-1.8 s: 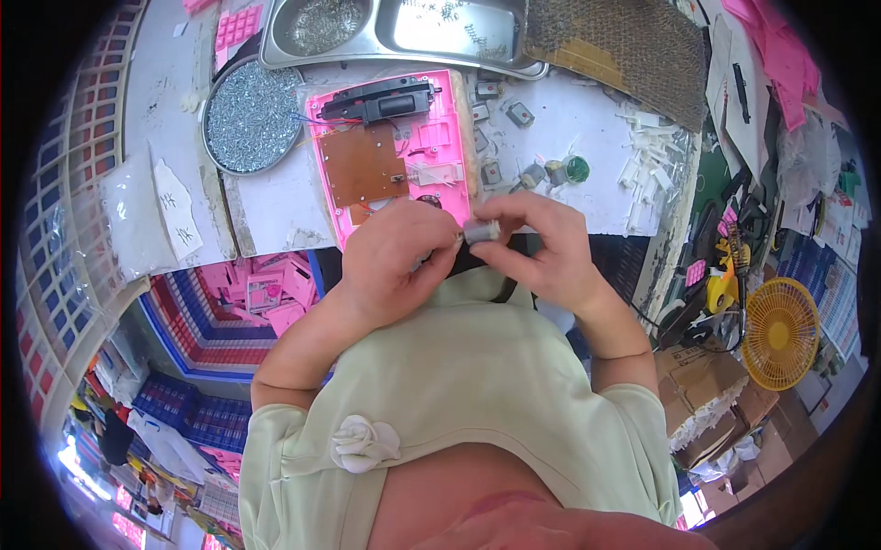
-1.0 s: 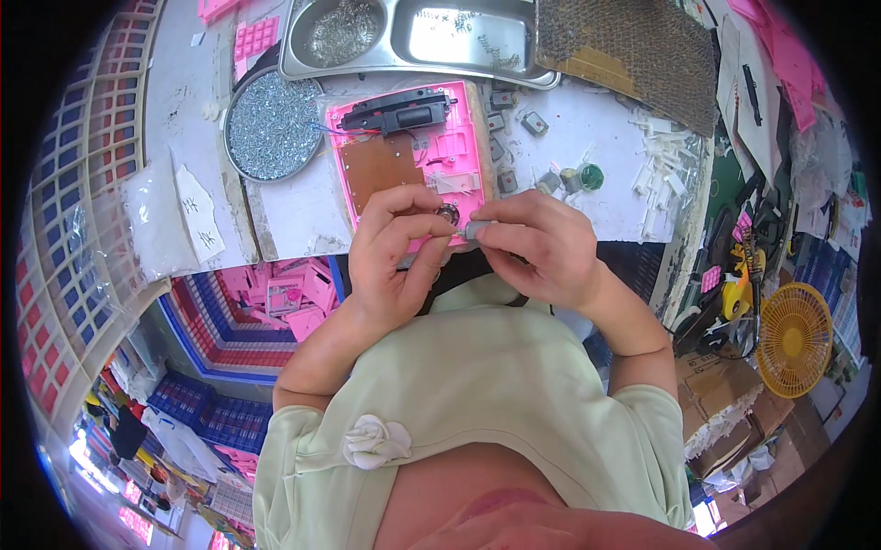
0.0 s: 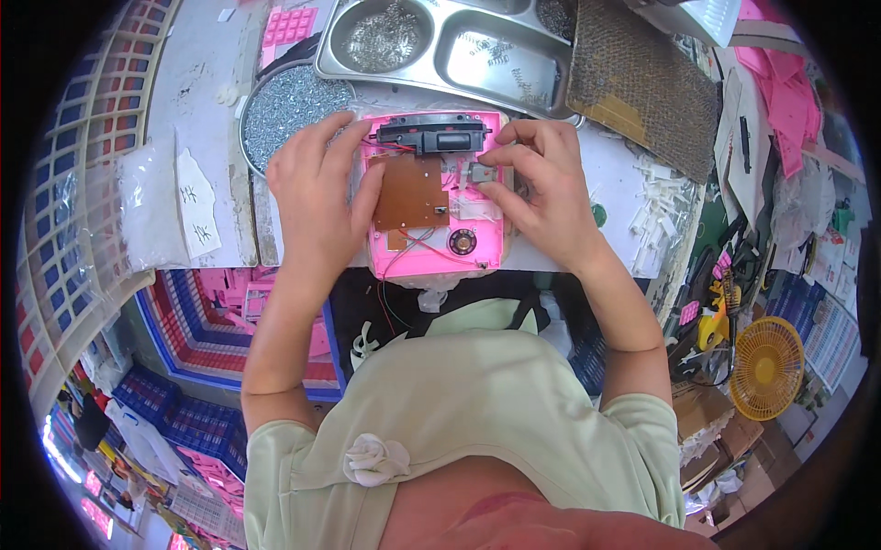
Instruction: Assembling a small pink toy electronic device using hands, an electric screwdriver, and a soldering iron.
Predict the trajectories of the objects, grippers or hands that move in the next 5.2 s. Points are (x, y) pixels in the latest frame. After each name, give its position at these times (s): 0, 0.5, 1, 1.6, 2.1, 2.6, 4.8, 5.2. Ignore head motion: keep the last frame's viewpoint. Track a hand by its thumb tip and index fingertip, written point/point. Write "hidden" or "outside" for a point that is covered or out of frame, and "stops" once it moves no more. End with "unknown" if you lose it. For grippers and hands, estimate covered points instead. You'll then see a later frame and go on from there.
left hand: (375, 166)/(369, 124) (399, 202)/(396, 195) (397, 207)/(394, 199) (385, 204)/(386, 187) (364, 221)/(359, 204) (467, 170)/(472, 163) (463, 188)/(460, 180) (462, 189)/(462, 180)
right hand: (490, 186)/(491, 163) (492, 188)/(491, 160) (426, 191)/(414, 174) (415, 178)/(395, 165) (473, 179)/(477, 166) (487, 175)/(501, 165) (546, 248)/(566, 234) (547, 252)/(572, 238)

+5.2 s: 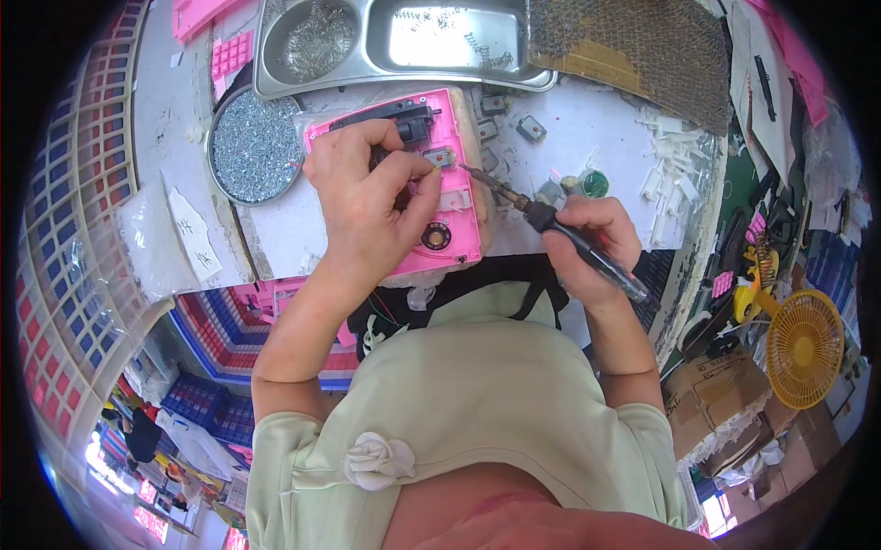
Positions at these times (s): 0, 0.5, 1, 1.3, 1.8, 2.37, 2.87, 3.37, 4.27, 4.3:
black-handled soldering iron: (555, 228) (564, 224) (564, 224) (562, 223) (546, 216) (542, 225) (537, 229) (551, 232) (548, 177) (535, 172)
left hand: (429, 178)/(423, 170) (428, 178)/(422, 170) (423, 180)/(419, 169) (423, 177)/(424, 161) (429, 172)/(432, 157) (435, 169)/(425, 167) (434, 169)/(426, 167) (433, 167)/(425, 168) (347, 159)/(346, 150) (357, 159)/(355, 150)
right hand: (536, 235)/(562, 217) (546, 232)/(574, 215) (546, 237)/(574, 215) (544, 234)/(572, 212) (525, 230)/(549, 207) (518, 232)/(544, 214) (514, 232)/(539, 218) (528, 237)/(559, 223) (509, 190)/(538, 147) (495, 184)/(520, 134)

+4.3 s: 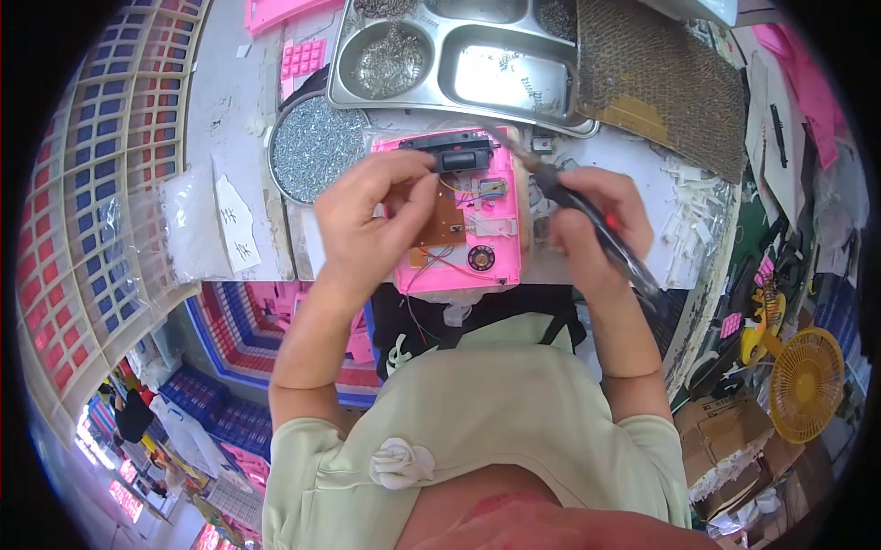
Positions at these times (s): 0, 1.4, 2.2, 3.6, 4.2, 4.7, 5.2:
black-handled soldering iron: (577, 208) (558, 218) (539, 247) (537, 240) (536, 242) (565, 258) (544, 251)
left hand: (422, 178)/(421, 170) (445, 186)/(434, 182) stops
right hand: (542, 215)/(567, 174) (519, 227)/(541, 201) (517, 248)/(523, 228) (520, 236)/(517, 222) (520, 237)/(519, 221) (547, 254)/(552, 242) (527, 249)/(529, 236)

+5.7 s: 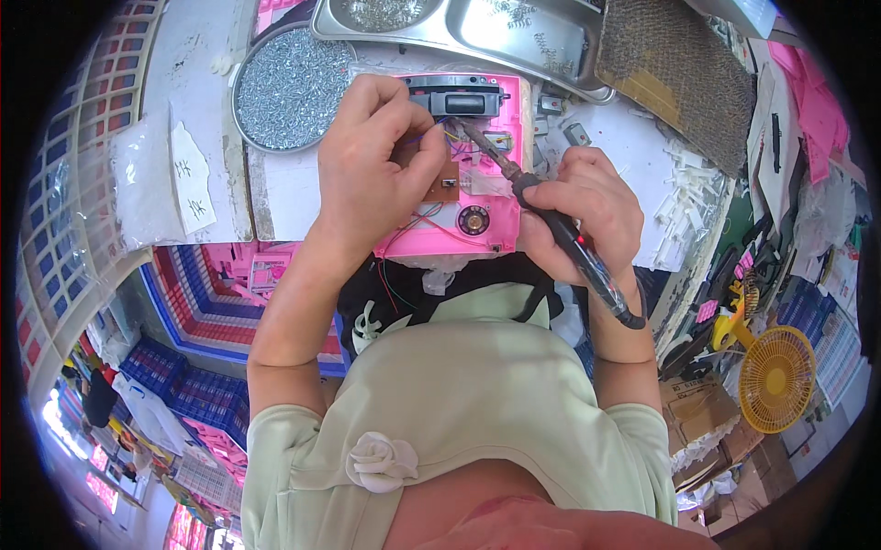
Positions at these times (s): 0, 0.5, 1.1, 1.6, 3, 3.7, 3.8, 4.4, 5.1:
black-handled soldering iron: (548, 212) (542, 210) (549, 216) (547, 212) (566, 224) (544, 208) (544, 208) (548, 212) (590, 230)
right hand: (523, 206)/(532, 192) (518, 200)/(524, 186) (526, 208)/(534, 195) (523, 204)/(529, 191) (540, 211)/(549, 198) (518, 200)/(525, 186) (519, 200)/(525, 186) (523, 202)/(530, 188) (567, 222)/(582, 207)

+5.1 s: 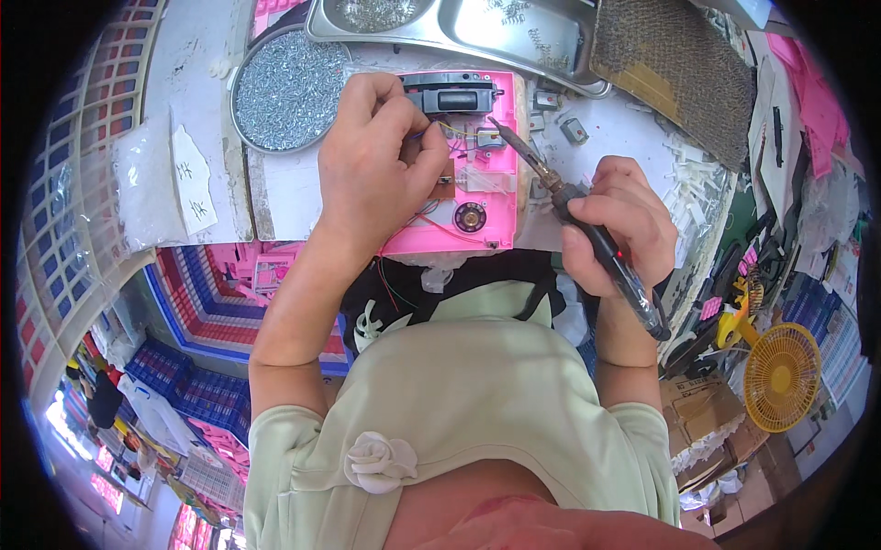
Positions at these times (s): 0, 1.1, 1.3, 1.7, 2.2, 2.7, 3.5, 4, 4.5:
black-handled soldering iron: (586, 224) (527, 160) (538, 173) (584, 258) (578, 259) (587, 262) (583, 262) (588, 260) (738, 354)
left hand: (431, 129)/(417, 129) (460, 175)/(455, 164) (465, 178)/(464, 168) (454, 199)/(461, 189) (454, 198)/(461, 188) (454, 199)/(459, 188) (450, 206)/(465, 194) (448, 211)/(465, 198) (435, 195)/(448, 185)
right hand: (563, 216)/(577, 201) (486, 169)/(505, 122) (494, 194)/(508, 150) (560, 260)/(558, 241) (547, 260)/(549, 236) (557, 261)/(557, 243) (555, 262)/(555, 242) (559, 259)/(560, 239) (744, 351)/(746, 347)

